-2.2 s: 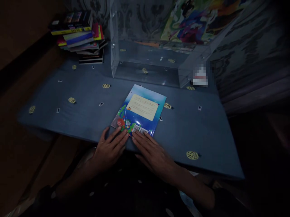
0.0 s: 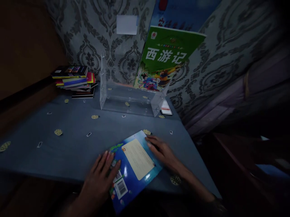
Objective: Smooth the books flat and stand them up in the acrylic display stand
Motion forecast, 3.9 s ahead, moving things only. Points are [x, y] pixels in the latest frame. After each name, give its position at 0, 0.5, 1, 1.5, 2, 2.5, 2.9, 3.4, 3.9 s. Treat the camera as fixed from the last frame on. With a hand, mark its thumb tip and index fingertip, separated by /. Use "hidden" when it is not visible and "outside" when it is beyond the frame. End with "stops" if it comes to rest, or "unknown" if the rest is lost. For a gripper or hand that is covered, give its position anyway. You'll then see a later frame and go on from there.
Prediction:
blue children's book with cartoon carp cover: [133, 168] [108, 144] [116, 140] stops
left hand: [114, 175]/[119, 159] [90, 143]/[99, 141] [122, 175]/[129, 176] [109, 126]/[109, 118] [112, 123]/[113, 117] [117, 124]/[119, 118] [121, 123]/[122, 117] [128, 124]/[131, 119] [129, 125]/[132, 122]
right hand: [148, 144]/[143, 139] [137, 128]/[135, 121] [125, 125]/[122, 121] [121, 137]/[119, 128] [121, 132]/[120, 123] [124, 129]/[122, 121] [129, 126]/[125, 119] [136, 117]/[130, 113] [135, 118]/[129, 115]

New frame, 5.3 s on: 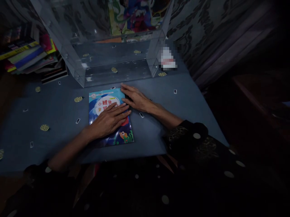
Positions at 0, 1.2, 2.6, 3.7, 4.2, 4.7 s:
blue children's book with cartoon carp cover: [110, 116] [110, 116] [110, 116] [110, 116] [110, 116] [118, 115]
left hand: [124, 119]/[131, 113] [126, 147]/[135, 139] [95, 162]/[103, 153] unknown
right hand: [122, 99]/[118, 89] [122, 120]/[117, 107] [102, 148]/[93, 140] [165, 70]/[164, 67] [163, 72]/[161, 68] [126, 113]/[121, 103]

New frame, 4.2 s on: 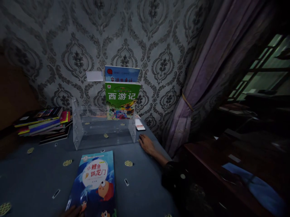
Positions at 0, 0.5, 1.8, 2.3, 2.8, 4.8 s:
blue children's book with cartoon carp cover: [94, 184] [103, 180] [106, 182] [104, 166] [107, 169] hidden
right hand: [139, 140]/[138, 136] [110, 177]/[107, 166] [116, 181]/[113, 166] [117, 174]/[117, 161] [118, 135]/[116, 145] unknown

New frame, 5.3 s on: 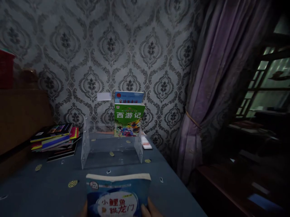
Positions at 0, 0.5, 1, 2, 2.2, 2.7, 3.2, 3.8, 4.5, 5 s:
blue children's book with cartoon carp cover: hidden hidden [122, 176] [134, 93] [133, 98] [131, 111] [131, 115] [128, 120] stops

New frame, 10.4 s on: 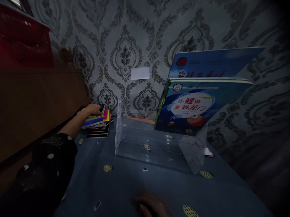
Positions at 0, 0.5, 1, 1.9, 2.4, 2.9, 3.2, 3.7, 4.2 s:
black book with colorful picture grid: [92, 110] [92, 111] [89, 112] [91, 184] [93, 192] outside outside stops
left hand: [103, 113]/[100, 111] [97, 118]/[97, 112] [99, 120]/[97, 118] outside/[92, 188] [95, 176]/[94, 161] [129, 196]/[125, 173] [130, 192]/[130, 174] [130, 191]/[131, 175] [135, 193]/[135, 177]

